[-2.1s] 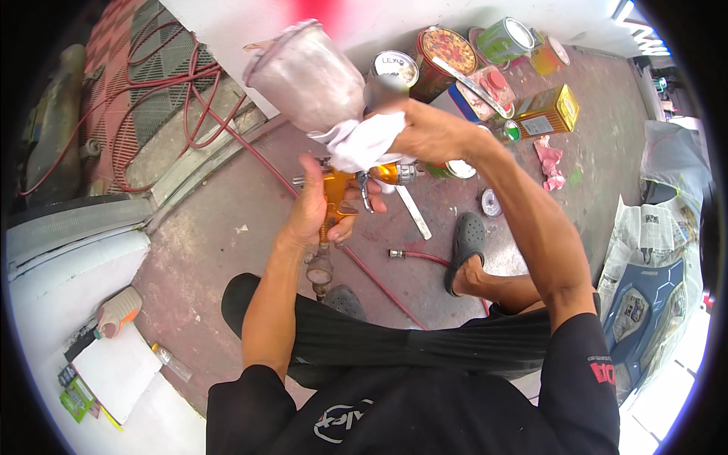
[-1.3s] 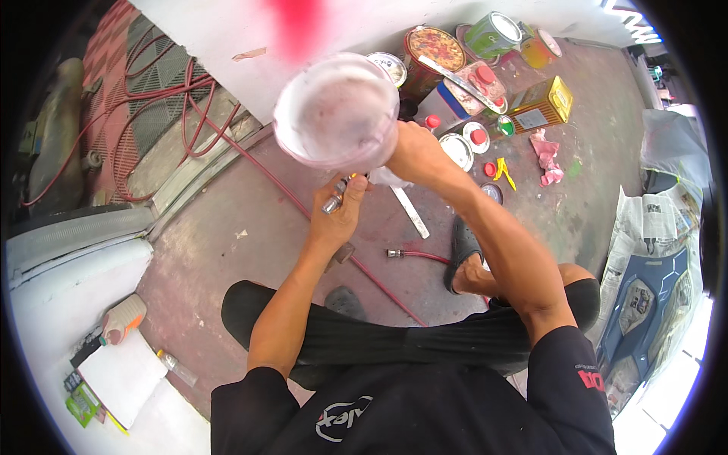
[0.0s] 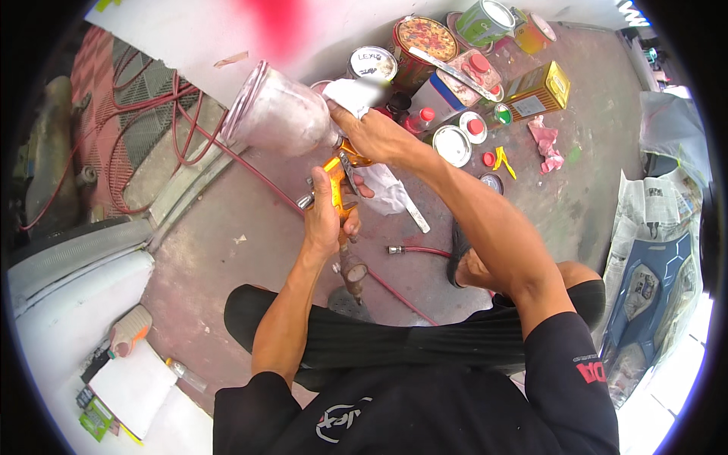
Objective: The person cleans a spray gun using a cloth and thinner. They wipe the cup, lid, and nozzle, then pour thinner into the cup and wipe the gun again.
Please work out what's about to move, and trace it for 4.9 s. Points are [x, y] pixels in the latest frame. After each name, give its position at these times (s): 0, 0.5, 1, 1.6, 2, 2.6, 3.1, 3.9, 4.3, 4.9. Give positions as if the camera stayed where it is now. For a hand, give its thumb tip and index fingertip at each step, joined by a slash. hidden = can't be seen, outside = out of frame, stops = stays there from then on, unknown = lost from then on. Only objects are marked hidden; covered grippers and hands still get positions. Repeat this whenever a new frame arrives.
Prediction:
orange spray gun with translucent cup: [332, 157] [297, 160] [304, 148] [319, 160] [387, 154] stops
white wiping cloth: [366, 142] [359, 127] [576, 194] [514, 231] [515, 235] [508, 196] [499, 193] [504, 196] [505, 199] [498, 204]
round gray cup lid: [491, 184] [491, 184] [491, 184] [491, 184] [491, 184] [500, 185] [510, 191] [505, 189] [499, 189] [499, 199]
left hand: [301, 170]/[355, 180] [301, 170]/[318, 178] [316, 157]/[307, 162] [312, 157]/[296, 168] [444, 182]/[434, 184] [493, 171]/[497, 175] [498, 174]/[513, 182] [499, 168]/[508, 176] [492, 163]/[504, 167] [497, 172]/[502, 176]
right hand: [331, 117]/[325, 118] [372, 128]/[362, 102] [620, 185]/[593, 166] [528, 228]/[520, 222] [523, 238]/[519, 230] [505, 207]/[506, 193] [500, 207]/[499, 194] [500, 207]/[499, 199] [511, 189]/[511, 181] [504, 192]/[503, 188]

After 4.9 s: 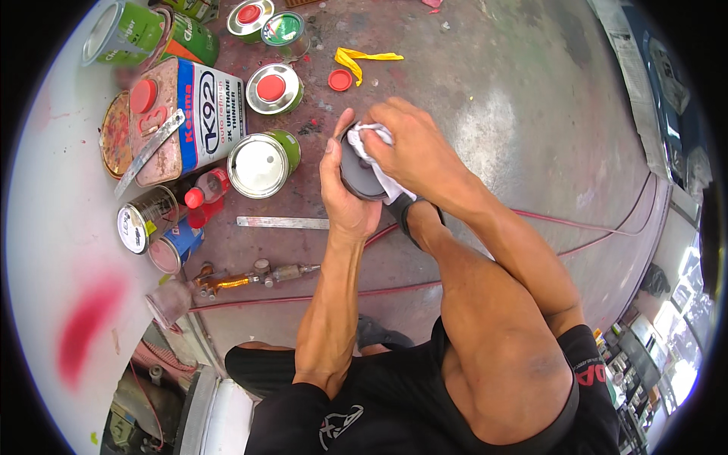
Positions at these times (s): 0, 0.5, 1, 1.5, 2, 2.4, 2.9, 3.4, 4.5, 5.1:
white wiping cloth: [378, 159] [363, 180] [355, 126] [364, 188] [408, 122] [360, 121] [360, 130] [404, 141] [404, 111] [420, 129]
round gray cup lid: [366, 163] [344, 138] [356, 149] [341, 117] [363, 119] [358, 143] [351, 116] [365, 121] [358, 135] [352, 120]
left hand: [322, 139]/[352, 111] [296, 133]/[330, 96] [313, 125]/[347, 99] [276, 116]/[319, 82] [337, 115]/[360, 93] [311, 116]/[363, 90] [307, 113]/[347, 82] [375, 139]/[340, 89] [318, 121]/[354, 94] [340, 108]/[342, 105]
right hand: [370, 136]/[368, 125] [374, 164]/[365, 155] [355, 140]/[345, 122] [385, 161]/[368, 156] [386, 120]/[392, 104] [360, 138]/[350, 113] [346, 146]/[350, 124] [404, 101]/[394, 115] [407, 148]/[399, 118] [424, 100]/[423, 107]

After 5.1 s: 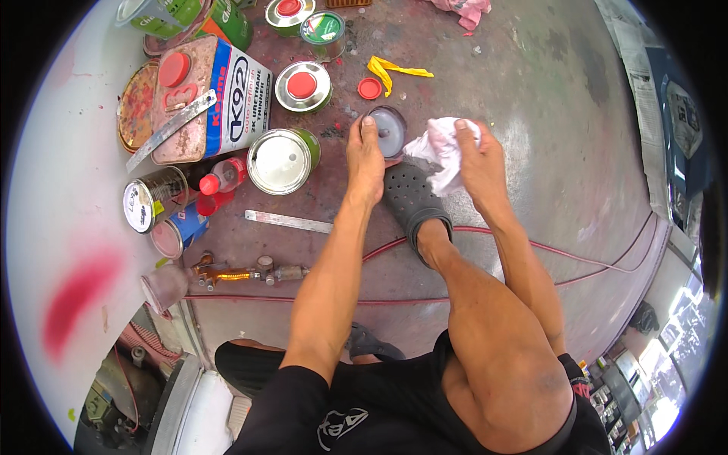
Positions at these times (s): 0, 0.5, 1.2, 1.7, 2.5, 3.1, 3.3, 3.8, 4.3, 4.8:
white wiping cloth: [444, 150] [389, 154] [397, 135] [417, 133] [421, 141] [444, 118] [429, 99] [461, 131] [412, 102] [405, 122]
round gray cup lid: [384, 132] [367, 142] stops
left hand: [368, 118]/[368, 115] [299, 131]/[363, 84] [326, 133]/[400, 108] [430, 189]/[447, 150] [423, 200]/[442, 161] [357, 130]/[447, 130] [368, 105]/[429, 109] [466, 151]/[428, 96] [420, 100]/[421, 91] [423, 111]/[413, 107]
right hand: [452, 123]/[449, 129] [385, 178]/[383, 134] [381, 142]/[393, 117] [417, 130]/[419, 124] [421, 130]/[420, 135] [430, 102]/[420, 116] [411, 120]/[395, 124] [462, 103]/[440, 120] [492, 93]/[403, 92] [415, 131]/[419, 90]

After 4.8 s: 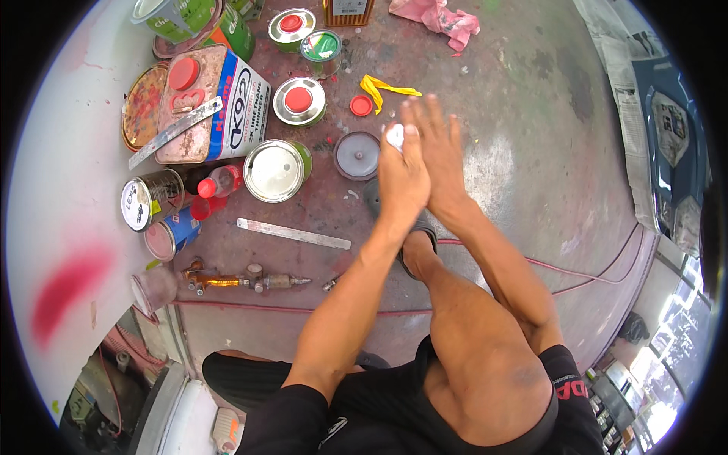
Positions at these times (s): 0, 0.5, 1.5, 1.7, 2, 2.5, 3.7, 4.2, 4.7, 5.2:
orange spray gun with translucent cup: [201, 281] [201, 281] [201, 281] [201, 281] [201, 281] [201, 281] [201, 281] [201, 281] [208, 278] [243, 302]
white wiping cloth: [395, 136] [407, 153] [379, 133] [419, 139] [386, 166] [351, 157] [156, 67] [133, 122] stops
gold rectangular thinner can: [348, 11] [348, 11] [348, 11] [348, 11] [348, 11] [348, 11] [348, 11] outside outside [503, 5]
left hand: [411, 127]/[403, 122] [445, 174]/[428, 155] [363, 97]/[376, 104] [424, 142]/[407, 135] [353, 112]/[380, 126] [317, 110]/[344, 119] [56, 106]/[117, 51] [199, 277]/[190, 298] [225, 272]/[223, 270] [266, 292]/[258, 281]
right hand: [404, 146]/[409, 107] [388, 196]/[374, 160] [405, 195]/[393, 159] [400, 208]/[386, 168] [397, 220]/[381, 162] [396, 214]/[362, 169] [371, 96]/[377, 67] outside outside [576, 40]/[604, 17]

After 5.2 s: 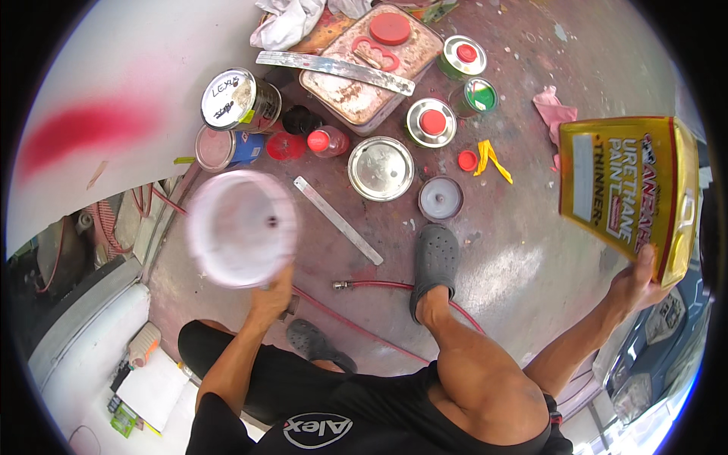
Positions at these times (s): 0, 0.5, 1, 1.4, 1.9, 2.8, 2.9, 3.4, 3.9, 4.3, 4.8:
orange spray gun with translucent cup: [259, 256] [367, 237] [378, 239] [379, 240] [380, 239] [269, 234] [253, 238] [222, 243] [242, 272] [212, 259] [220, 253]
gold rectangular thinner can: [628, 193] [533, 297] [528, 304] [527, 304] [527, 298] [554, 100] [542, 95] [536, 93] stops
left hand: [288, 260]/[285, 245] [350, 263]/[351, 234] [352, 267]/[358, 238] [355, 268]/[361, 241] [360, 268]/[364, 238] [279, 257]/[282, 243] [270, 257]/[272, 241] [242, 246]/[244, 238] [257, 272]/[265, 262] [225, 261]/[238, 257] [230, 256]/[245, 254]
right hand: [648, 242]/[674, 236] [507, 357]/[597, 301] [521, 331]/[570, 330] [513, 339]/[562, 337] [515, 337]/[578, 331] [554, 105]/[593, 126] [543, 98]/[584, 120] [535, 165]/[560, 166] [391, 220]/[384, 209] [437, 188]/[439, 183] [333, 4]/outside

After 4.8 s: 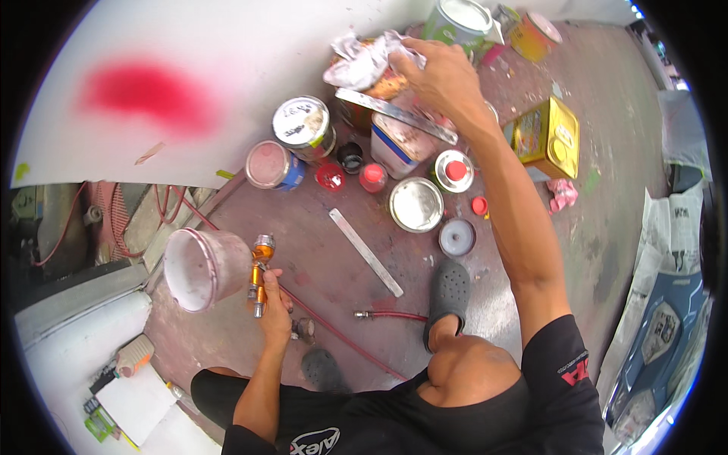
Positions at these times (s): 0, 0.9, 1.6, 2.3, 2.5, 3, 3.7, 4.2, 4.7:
orange spray gun with translucent cup: [253, 268] [229, 276] [249, 282] [193, 269] [195, 261] [170, 285] [155, 278] [169, 272] [212, 258]
white wiping cloth: [370, 60] [348, 74] [277, 240] [222, 262] [221, 249] [185, 251] [189, 290] [211, 299] [255, 292]
left hand: [267, 271]/[279, 273] [240, 275]/[250, 279] [258, 287]/[267, 278] [174, 305]/[219, 257] [170, 305]/[215, 252] [159, 300]/[181, 253] [157, 295]/[165, 256] [157, 294]/[179, 263] [233, 274]/[233, 253]
right hand: [399, 63]/[415, 48] [363, 2]/[341, 27] [255, 247]/[280, 252] [232, 310]/[209, 283] [227, 283]/[216, 268] [185, 294]/[175, 266] [210, 305]/[173, 287] [237, 300]/[205, 271] [258, 298]/[246, 275]

